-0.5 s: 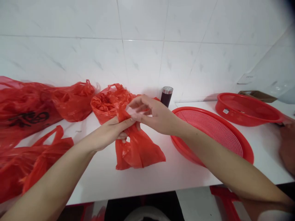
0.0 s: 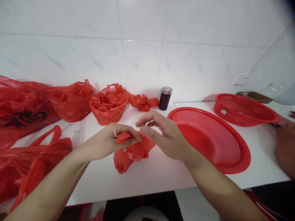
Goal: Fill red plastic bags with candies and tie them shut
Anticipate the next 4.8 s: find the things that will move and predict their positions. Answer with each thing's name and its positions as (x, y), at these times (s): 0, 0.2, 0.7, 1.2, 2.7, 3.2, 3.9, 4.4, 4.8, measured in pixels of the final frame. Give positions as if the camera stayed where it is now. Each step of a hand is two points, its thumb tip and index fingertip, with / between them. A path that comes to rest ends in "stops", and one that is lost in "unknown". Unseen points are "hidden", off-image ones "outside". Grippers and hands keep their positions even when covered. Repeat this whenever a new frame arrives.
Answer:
red plastic bag: (131, 150) (136, 148) (136, 165) (129, 161) (139, 152) (135, 153) (148, 153) (84, 154) (60, 161)
left hand: (133, 143)/(138, 144) (121, 141)/(134, 138) (126, 144)/(134, 132) (104, 154)/(109, 154) (128, 137)/(128, 139) (114, 146)/(115, 152) (138, 148)/(140, 144) (82, 140)/(84, 142) (53, 154)/(49, 147)
right hand: (137, 136)/(134, 131) (138, 123)/(130, 124) (137, 136)/(140, 138) (149, 139)/(150, 141) (148, 136)/(148, 136) (153, 134)/(152, 134) (152, 133)/(155, 139) (152, 134)/(154, 135) (151, 135)/(153, 136)

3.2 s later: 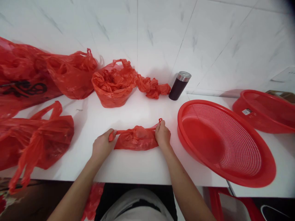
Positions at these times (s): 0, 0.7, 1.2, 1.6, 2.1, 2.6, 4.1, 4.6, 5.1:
red plastic bag: (137, 139) (149, 143) (83, 134) (60, 137) (68, 132) stops
red plastic colander with sticker: (268, 112) (268, 112) (268, 112) (268, 112) (268, 112) (268, 112) (279, 111) (262, 86) (203, 144)
red plastic colander: (225, 142) (225, 142) (225, 142) (225, 142) (225, 142) (225, 142) (225, 142) (225, 142) (251, 110)
left hand: (117, 132)/(117, 137) (142, 138)/(144, 134) (79, 123)/(82, 124) (48, 132)/(45, 123) (89, 149)/(87, 141) (119, 151)/(121, 143) unknown
right hand: (159, 124)/(158, 124) (160, 124)/(161, 130) (159, 124)/(161, 126) (157, 125)/(160, 127) (155, 127)/(157, 128) (155, 137)/(155, 141) (277, 118)/(289, 123) outside (258, 176)/(259, 167)

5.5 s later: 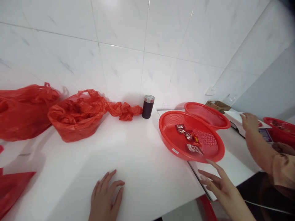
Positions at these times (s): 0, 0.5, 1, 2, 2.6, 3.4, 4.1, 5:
red plastic bag: (135, 110) (135, 110) (136, 103) (121, 185) (125, 184) (130, 185) (127, 193) (136, 169)
right hand: (203, 175)/(206, 161) (135, 125)/(134, 121) (138, 112)/(140, 104) (132, 182)/(134, 167) (153, 166)/(149, 161) (150, 150)/(149, 151) (146, 196)/(128, 194) (139, 189)/(129, 167)

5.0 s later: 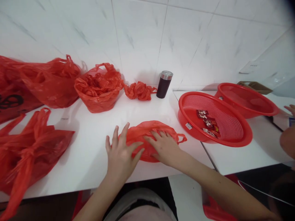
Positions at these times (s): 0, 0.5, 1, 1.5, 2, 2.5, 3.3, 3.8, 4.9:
red plastic bag: (150, 140) (147, 143) (161, 164) (158, 167) (156, 159) (159, 156) (150, 152) (147, 150) (147, 150)
handful of white and dark red candy packets: (209, 132) (209, 132) (201, 131) (195, 130) (193, 131) (176, 132) (146, 149) stops
handful of red and gold wrapped candies: (208, 123) (208, 123) (208, 123) (208, 123) (208, 123) (208, 123) (208, 123) (208, 123) (159, 147)
left hand: (138, 147)/(139, 144) (114, 143)/(129, 137) (129, 153)/(139, 140) (128, 154)/(136, 142) (128, 151)/(134, 139) (132, 150)/(134, 136) (127, 150)/(128, 132) (123, 152)/(124, 137) (123, 155)/(121, 157)
right hand: (153, 154)/(145, 137) (169, 150)/(160, 134) (192, 122)/(187, 116) (195, 135)/(191, 121) (193, 132)/(193, 129) (179, 131)/(176, 122) (165, 148)/(157, 144) (153, 153)/(146, 142) (163, 155)/(161, 151)

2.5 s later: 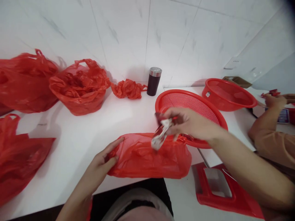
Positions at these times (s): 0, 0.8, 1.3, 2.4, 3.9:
red plastic bag: (148, 157) (139, 154) (135, 152) (136, 153) (140, 152)
handful of white and dark red candy packets: (161, 133) (131, 154) stops
handful of red and gold wrapped candies: (196, 119) (196, 119) (196, 119) (148, 148) (143, 150)
left hand: (119, 154)/(122, 138) (115, 155)/(115, 135) (110, 157)/(111, 141) (108, 162)/(107, 163) (105, 167)/(104, 160)
right hand: (166, 131)/(164, 121) (155, 149)/(146, 145) (142, 155)/(134, 144) (152, 157)/(149, 153) unknown

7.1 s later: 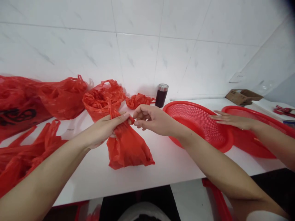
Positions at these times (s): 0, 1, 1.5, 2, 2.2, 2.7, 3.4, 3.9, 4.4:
red plastic bag: (129, 147) (135, 148) (130, 150) (132, 149) (133, 147) (139, 153) (147, 151) (145, 153) (145, 150)
left hand: (130, 113)/(130, 124) (124, 129)/(133, 123) (113, 142)/(116, 146) (120, 137)/(122, 139) (122, 136)/(123, 137) (127, 140)/(128, 148) (134, 165)/(133, 174) (131, 165)/(130, 175) (130, 141)/(131, 137)
right hand: (134, 123)/(135, 120) (133, 128)/(130, 133) (156, 121)/(156, 128) (136, 137)/(136, 134) (140, 135)/(139, 130) (138, 132)/(138, 139) (153, 119)/(157, 123) (149, 119)/(150, 125) (154, 123)/(157, 126)

